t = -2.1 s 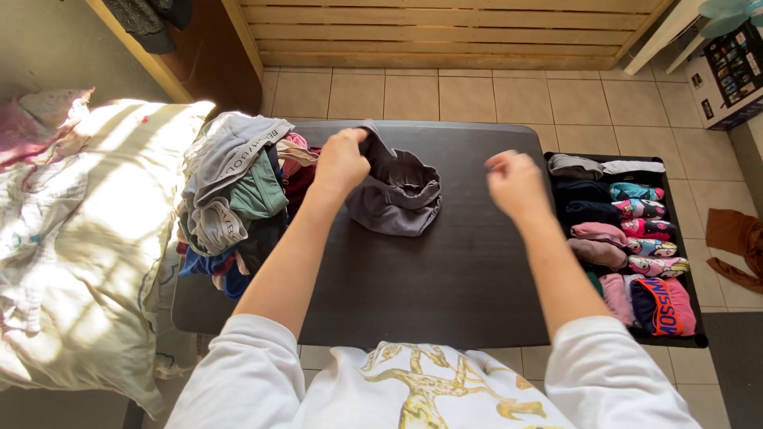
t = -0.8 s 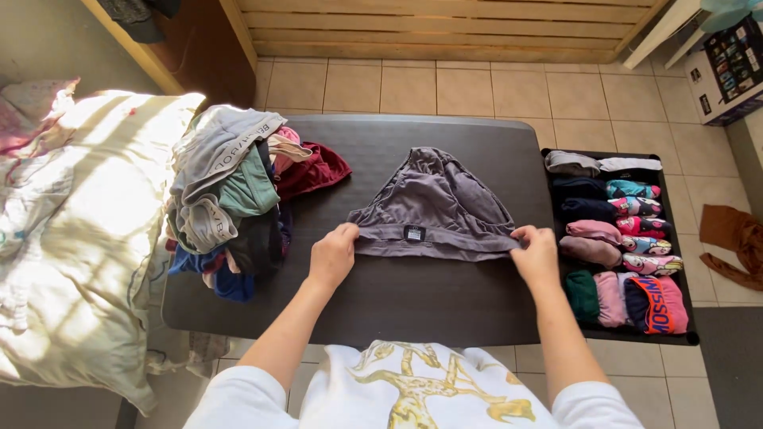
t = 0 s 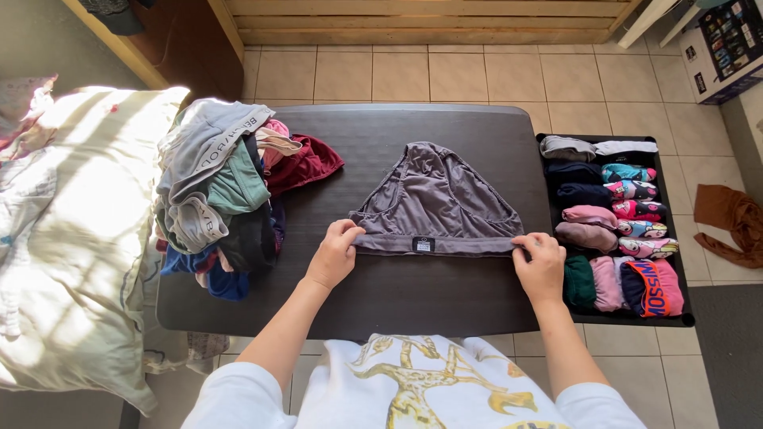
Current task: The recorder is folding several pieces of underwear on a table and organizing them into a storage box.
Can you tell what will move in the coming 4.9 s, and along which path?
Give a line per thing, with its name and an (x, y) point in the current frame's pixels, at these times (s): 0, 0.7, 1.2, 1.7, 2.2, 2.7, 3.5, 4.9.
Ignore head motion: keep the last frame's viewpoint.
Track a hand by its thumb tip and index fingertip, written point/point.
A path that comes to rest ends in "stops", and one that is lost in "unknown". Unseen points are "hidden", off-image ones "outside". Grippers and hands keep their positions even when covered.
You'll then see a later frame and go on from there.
dark purple-gray briefs: (434, 209) (436, 210) (436, 203) (434, 203) (431, 191) (430, 190) (432, 205) (429, 201)
left hand: (352, 247)/(362, 232) (358, 248)/(365, 239) (360, 222)/(360, 212) (394, 242)/(404, 230) (399, 208)/(400, 201) (397, 213)/(405, 202) (390, 221)/(367, 204) (436, 233)/(422, 199)
right hand: (514, 250)/(513, 244) (507, 266)/(509, 243) (515, 236)/(521, 230) (457, 249)/(449, 231) (451, 211)/(451, 202) (440, 218)/(438, 197) (432, 230)/(411, 212) (438, 198)/(434, 210)

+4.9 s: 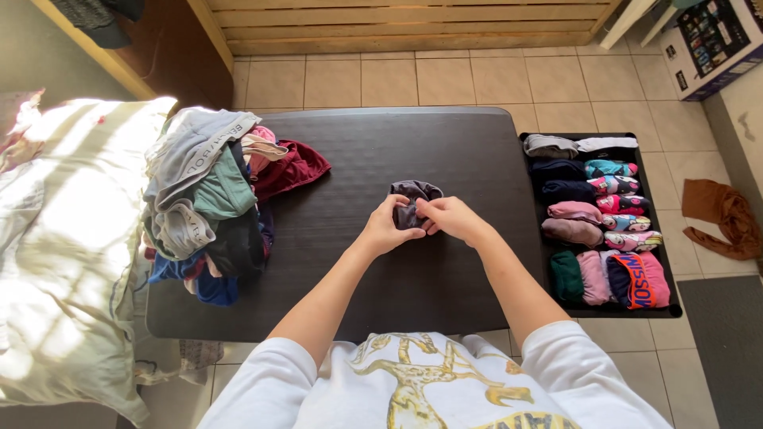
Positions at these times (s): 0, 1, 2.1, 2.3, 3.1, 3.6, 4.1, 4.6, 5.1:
dark purple-gray briefs: (412, 204) (415, 200) (421, 210) (434, 223) (421, 219) (423, 204) (424, 211) (401, 201) (421, 201)
left hand: (420, 235)/(405, 202) (406, 203)/(398, 199) (396, 204)/(408, 193) (420, 201)/(435, 207) (420, 180)/(407, 169) (437, 197)/(427, 187) (418, 208)/(410, 194) (394, 192)/(391, 181) (410, 191)/(410, 176)
right hand: (420, 200)/(418, 212) (432, 194)/(420, 194) (439, 179)/(434, 186) (469, 177)/(451, 187) (439, 190)/(421, 193) (446, 181)/(439, 189) (425, 227)/(426, 214) (412, 214)/(423, 209) (439, 206)/(432, 195)

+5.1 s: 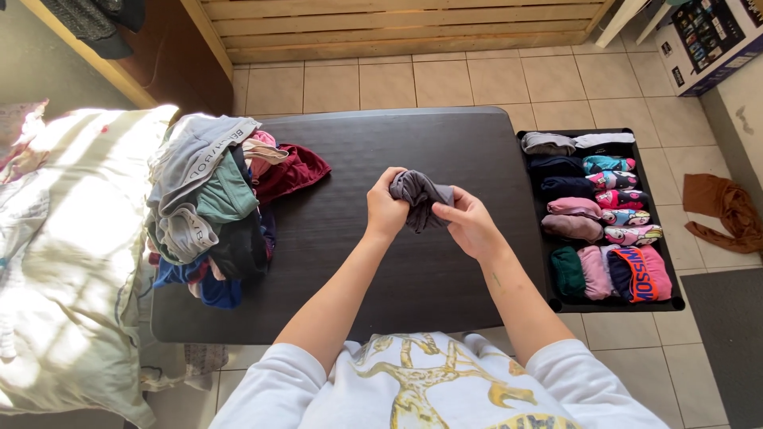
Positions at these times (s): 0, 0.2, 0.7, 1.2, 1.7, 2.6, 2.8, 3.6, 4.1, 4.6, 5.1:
dark purple-gray briefs: (420, 198) (418, 200) (447, 208) (441, 223) (430, 228) (412, 231) (411, 232) (405, 236) (413, 222) (415, 223) (480, 213)
left hand: (408, 188)/(409, 174) (403, 190)/(404, 178) (424, 189)/(438, 185) (423, 241)/(428, 212) (422, 232)/(409, 227) (396, 223)/(385, 226) (391, 220)/(385, 225) (380, 229)/(380, 227) (395, 215)/(390, 213) (406, 235)/(403, 214) (465, 212)/(466, 208)
right hand: (438, 202)/(431, 191) (421, 226)/(421, 208) (456, 214)/(454, 188) (448, 215)/(445, 207) (439, 223)/(437, 220) (422, 245)/(431, 238) (432, 237)/(441, 237) (429, 254)/(422, 251) (435, 221)/(442, 205) (434, 222)/(435, 212) (505, 225)/(508, 217)

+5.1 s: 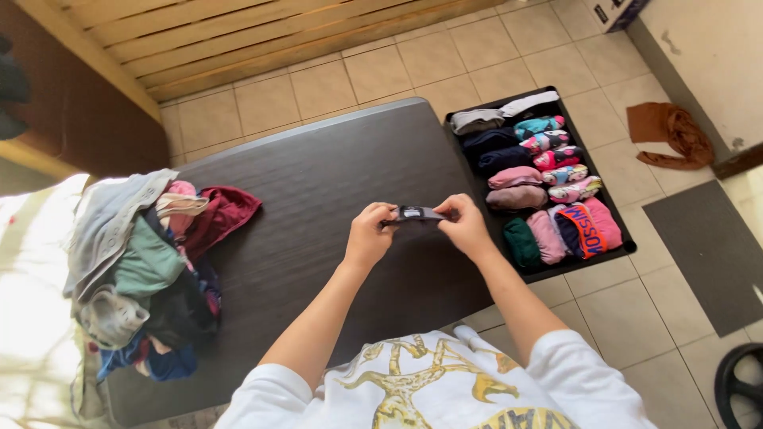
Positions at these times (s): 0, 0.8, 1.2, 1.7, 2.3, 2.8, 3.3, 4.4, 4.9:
dark purple-gray briefs: (414, 214) (517, 151) (501, 140) stops
light gray briefs with lettered waistband: (113, 224) (113, 224) (113, 224) (113, 224) (119, 223) (156, 222) (328, 222) (365, 218) (364, 216)
left hand: (394, 222)/(393, 217) (471, 202)/(469, 178) (405, 205)/(397, 190) (353, 209)/(344, 200) (105, 275)/(57, 280) (178, 234)/(173, 221) (214, 226)/(212, 215) (282, 272)/(271, 256) (326, 265)/(325, 261)
right hand: (439, 222)/(440, 213) (529, 146)/(524, 146) (505, 141)/(541, 142) (407, 158)/(412, 155) (262, 250)/(265, 252) (226, 250)/(233, 209) (360, 188)/(346, 179) (436, 230)/(441, 217) (389, 252)/(380, 242)

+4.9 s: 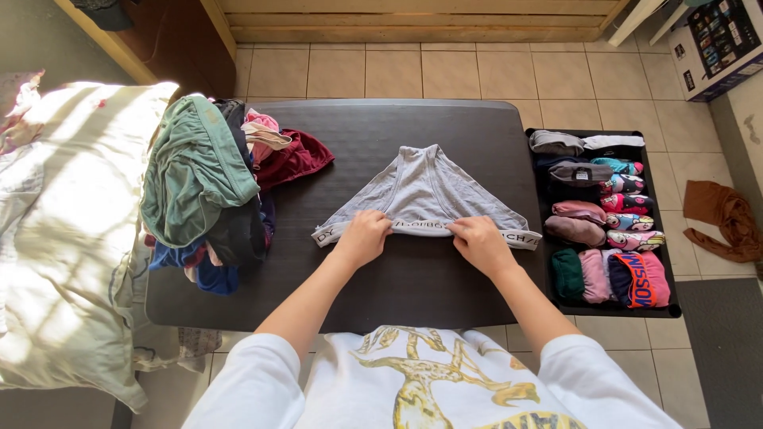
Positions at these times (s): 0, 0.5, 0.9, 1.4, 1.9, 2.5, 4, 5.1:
light gray briefs with lettered waistband: (424, 200) (423, 192) (420, 196) (420, 194) (426, 193) (441, 194) (414, 186) (417, 188)
left hand: (390, 232)/(389, 227) (398, 229)/(396, 212) (390, 203)/(389, 201) (392, 222)/(389, 196) (358, 200)/(352, 196) (444, 220)/(435, 209) (413, 189)/(407, 183) (407, 153)/(408, 167)
right hand: (455, 237)/(449, 225) (441, 225)/(438, 210) (446, 210)/(445, 205) (423, 217)/(418, 201) (425, 217)/(399, 200) (506, 220)/(499, 196) (437, 179)/(422, 174) (422, 182)/(421, 184)

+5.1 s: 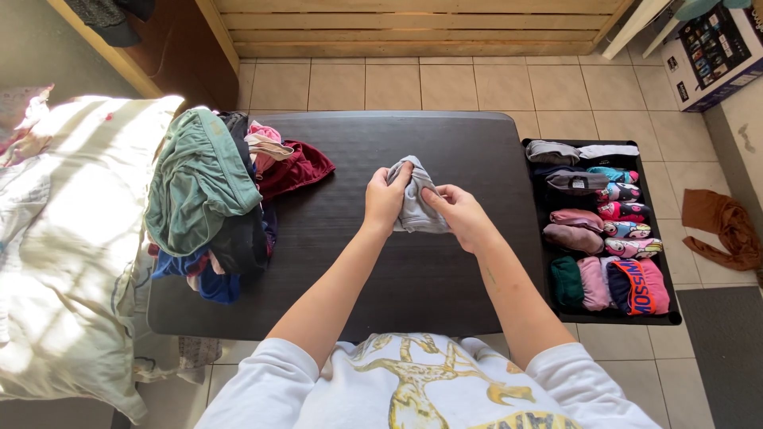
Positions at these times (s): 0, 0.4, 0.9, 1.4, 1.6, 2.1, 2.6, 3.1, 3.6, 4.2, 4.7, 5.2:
light gray briefs with lettered waistband: (416, 198) (425, 210) (424, 209) (427, 177) (404, 182) (419, 192) (405, 186) (403, 188) (441, 195) (433, 203) (434, 224) (421, 234)
left hand: (407, 164)/(408, 177) (436, 203)/(441, 194) (415, 173)/(426, 178) (409, 167)/(432, 173) (411, 182)/(419, 174) (425, 193)/(417, 181) (403, 179)/(397, 167) (404, 180)/(401, 169) (420, 201)/(428, 181) (401, 199)/(396, 200) (412, 251)/(415, 210) (388, 223)/(390, 216)
right hand: (421, 192)/(420, 194) (447, 182)/(437, 184) (428, 189)/(412, 190) (460, 159)/(455, 164) (425, 182)/(425, 175) (429, 195)/(431, 183) (439, 190)/(425, 184) (419, 209)/(428, 209) (453, 198)/(455, 183) (452, 208)/(450, 199) (459, 214)/(464, 213) (444, 239)/(451, 244)

